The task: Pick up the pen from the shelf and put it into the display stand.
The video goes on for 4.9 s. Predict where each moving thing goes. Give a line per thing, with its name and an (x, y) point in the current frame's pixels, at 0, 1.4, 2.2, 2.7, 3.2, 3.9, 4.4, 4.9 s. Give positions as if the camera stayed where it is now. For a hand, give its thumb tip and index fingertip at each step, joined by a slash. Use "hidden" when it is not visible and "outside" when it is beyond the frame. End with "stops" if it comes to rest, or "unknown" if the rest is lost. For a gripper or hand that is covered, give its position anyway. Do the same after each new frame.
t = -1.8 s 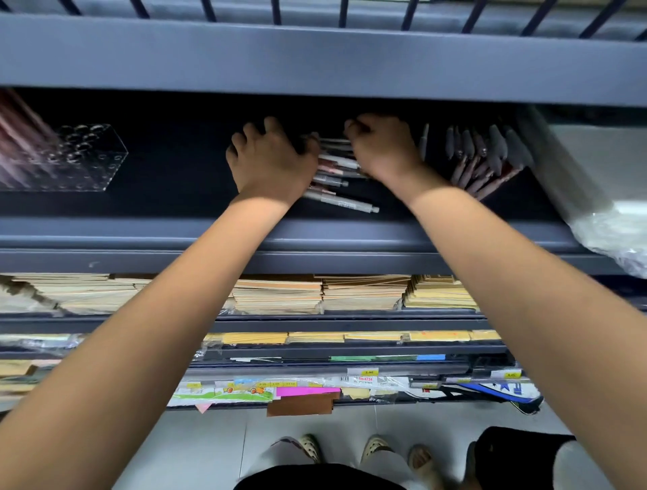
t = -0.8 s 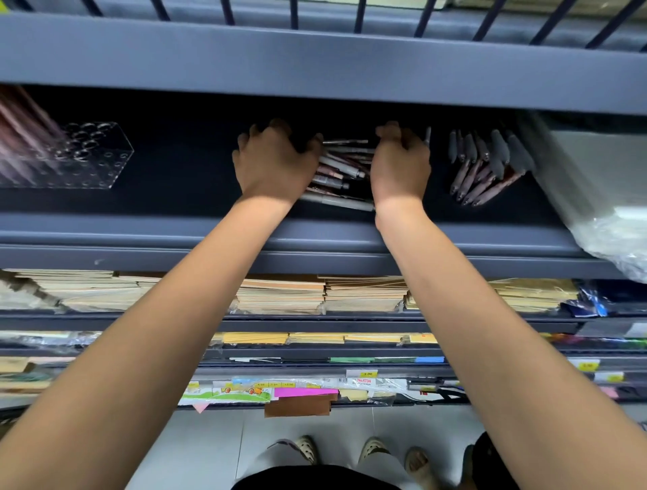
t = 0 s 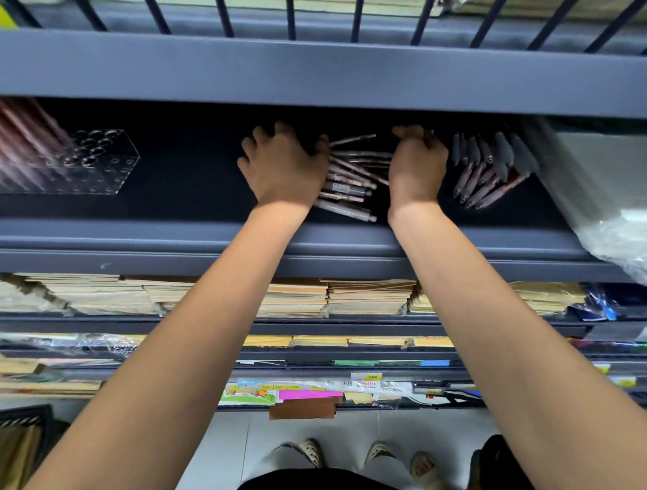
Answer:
bunch of grey and pink pens: (346, 178) (358, 186) (358, 187) (344, 160) (303, 172) (172, 374) outside outside
light grey pen: (440, 144) (440, 144) (440, 144) (440, 144) (451, 139) (312, 267) outside outside
left hand: (322, 134)/(289, 136) (328, 135)/(316, 144) (328, 221)/(370, 150) (332, 189)/(332, 159) (330, 171)/(318, 171) (218, 363)/(208, 343) outside outside
right hand: (407, 135)/(389, 126) (405, 140)/(378, 141) (413, 139)/(384, 144) (463, 146)/(459, 146) (450, 157)/(459, 155) (331, 310)/(319, 288) (80, 385)/(71, 356) outside

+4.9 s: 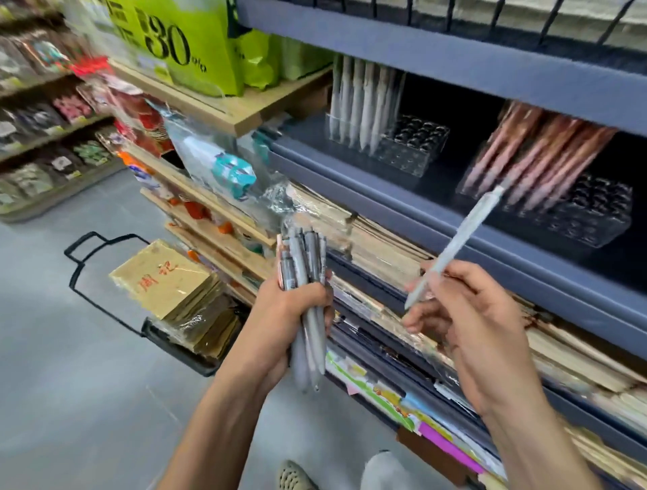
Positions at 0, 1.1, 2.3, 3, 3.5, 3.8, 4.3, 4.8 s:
bunch of grey and pink pens: (303, 298) (286, 195) (297, 209) (309, 209) (303, 206) (291, 205) (275, 209) (280, 213)
light grey pen: (455, 247) (446, 113) (395, 100) (395, 100) (395, 100) (395, 100) hidden hidden
light grey pen: hidden hidden hidden (349, 177) (371, 151) (423, 103) (394, 107) (358, 91)
left hand: (335, 305)/(331, 284) (305, 200)/(314, 190) (313, 216)/(324, 206) (326, 208)/(344, 202) (320, 206)/(334, 193) (308, 207)/(321, 195) (292, 212)/(307, 202) (295, 225)/(307, 213)
right hand: (429, 279)/(420, 271) (421, 122)/(441, 124) (340, 153)/(341, 159) (395, 159)/(398, 149) (384, 159)/(386, 154) (440, 117)/(439, 108) (414, 89)/(432, 87) (308, 165)/(311, 170)

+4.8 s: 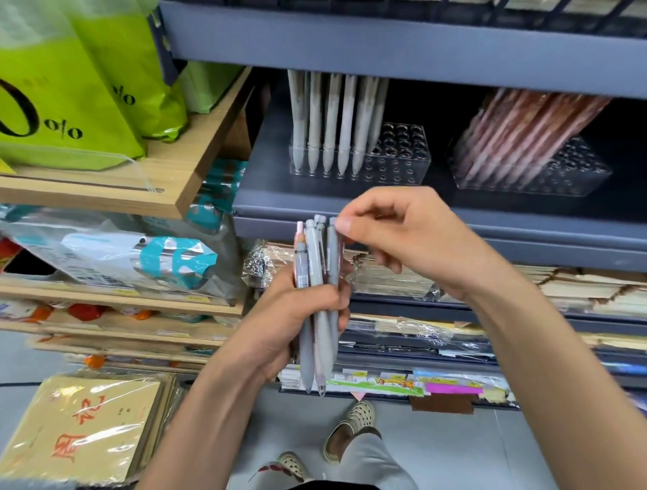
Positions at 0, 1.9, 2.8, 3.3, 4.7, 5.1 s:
bunch of grey and pink pens: (314, 298) (301, 290) (424, 302) (531, 292) (501, 303) (501, 300)
grey pen: (333, 278) (381, 118) hidden hidden hidden hidden
pink patterned pen: hidden (328, 249) (473, 264) (608, 239) (590, 137) (580, 139)
left hand: (347, 305)/(349, 282) (324, 294)/(336, 271) (458, 315)/(460, 302) (566, 304)/(559, 286) (536, 295)/(508, 280) (525, 292)/(520, 291)
right hand: (336, 227)/(338, 229) (426, 88)/(414, 96) (485, 228)/(479, 225) (608, 211)/(596, 210) (589, 137)/(582, 133) (586, 136)/(577, 125)

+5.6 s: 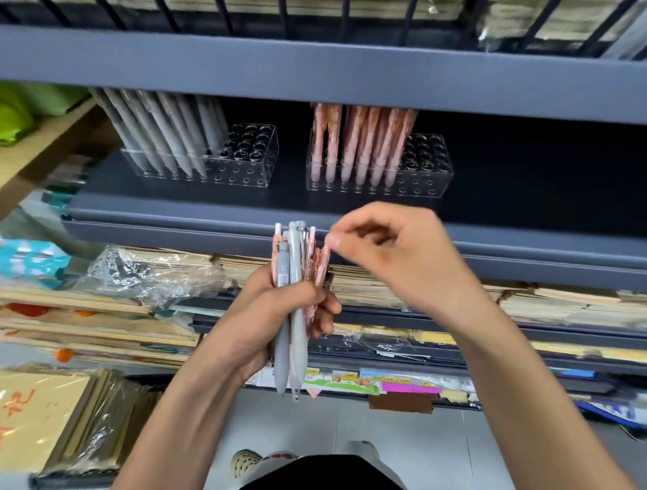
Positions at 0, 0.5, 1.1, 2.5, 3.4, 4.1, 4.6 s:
bunch of grey and pink pens: (292, 303) (337, 303) (378, 317) (369, 330) (368, 317) (322, 328) (316, 319)
pink patterned pen: (321, 271) (401, 244) (489, 139) (425, 134) (425, 134) hidden hidden
pink patterned pen: (309, 261) (357, 259) (393, 267) (398, 288) (461, 204) (423, 139) (412, 139)
left hand: (325, 297)/(329, 298) (367, 295)/(370, 290) (411, 297)/(391, 287) (402, 325)/(394, 313) (401, 289)/(385, 290) (358, 299)/(339, 314) (349, 290)/(329, 300)
right hand: (326, 238)/(330, 238) (443, 202)/(434, 199) (496, 144)/(513, 133) (394, 266)/(395, 265) (459, 206)/(460, 186) (447, 113)/(437, 118) (424, 122)/(426, 112)

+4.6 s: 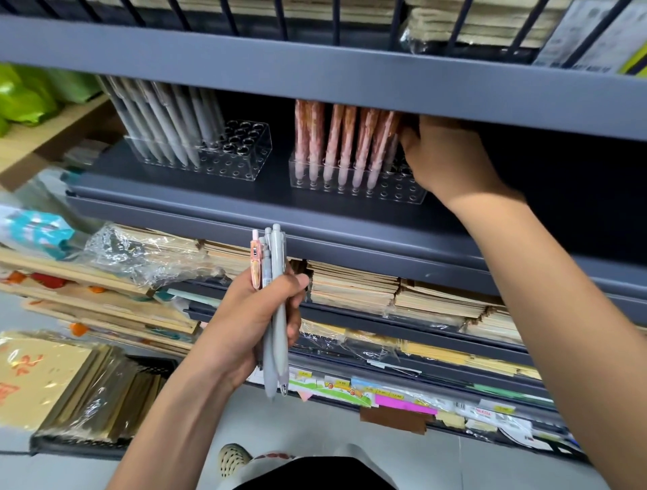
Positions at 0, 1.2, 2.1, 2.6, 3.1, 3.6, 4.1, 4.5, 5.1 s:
bunch of grey and pink pens: (272, 306) (252, 306) (81, 267) (67, 274) (46, 280) (74, 282) (121, 287) (206, 296) (294, 309)
light grey pen: hidden (325, 244) (220, 114) (203, 120) (207, 119) (194, 125) stops
pink patterned pen: hidden (265, 319) (93, 286) (78, 289) (59, 294) (79, 301) (167, 258) (260, 267) (491, 158)
grey pen: hidden hidden hidden hidden hidden hidden (163, 262) (246, 267) (312, 294)
left hand: (309, 282)/(288, 290) (297, 282)/(292, 293) (104, 229)/(100, 248) (84, 239)/(88, 255) (79, 245)/(71, 259) (114, 278)/(106, 280) (144, 263)/(168, 280) (243, 270)/(243, 280) (320, 271)/(324, 283)
right hand: (406, 128)/(411, 119) (349, 184)/(353, 190) (207, 119)/(234, 119) (202, 120)/(217, 102) (202, 129)/(228, 95) (98, 239)/(108, 241) (207, 214)/(202, 215) (302, 220)/(303, 234) (482, 162)/(494, 154)

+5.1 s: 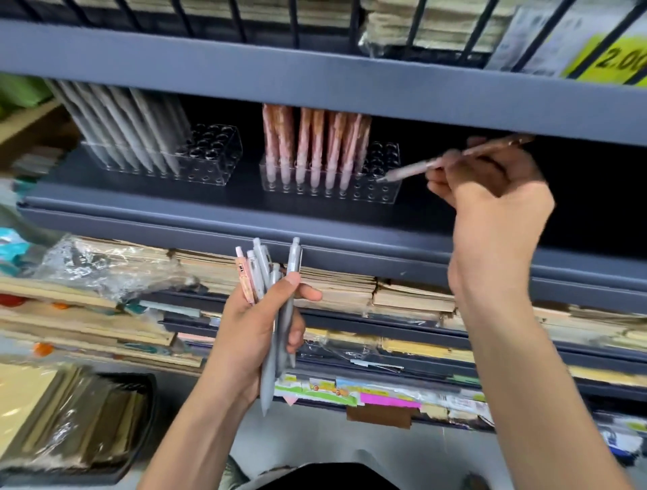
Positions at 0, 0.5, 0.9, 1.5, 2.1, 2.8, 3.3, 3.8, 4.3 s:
bunch of grey and pink pens: (271, 315) (264, 320) (237, 316) (237, 313) (278, 322) (49, 317) outside outside (19, 290)
pink patterned pen: (455, 158) (375, 142) (366, 154) (364, 148) (364, 148) hidden hidden hidden hidden
grey pen: (289, 298) (285, 306) (260, 305) (266, 303) (346, 261) (202, 129) (190, 109) (175, 112) (175, 112)
dark grey pen: hidden hidden hidden hidden (295, 321) (50, 346) outside outside (33, 321)
left hand: (295, 276)/(301, 287) (293, 284)/(298, 301) (265, 289)/(279, 300) (272, 283)/(285, 296) (314, 294)/(327, 307) (89, 277)/(80, 305) (5, 285)/outside (27, 281)/(33, 291) (50, 277)/(74, 302)
right hand: (447, 162)/(458, 154) (384, 123)/(388, 131) (374, 128)/(383, 130) (379, 152)/(373, 152) (375, 219)/(380, 212) (198, 140)/(205, 138) (205, 97)/(222, 96) (197, 108)/(210, 93) (73, 284)/(73, 282)

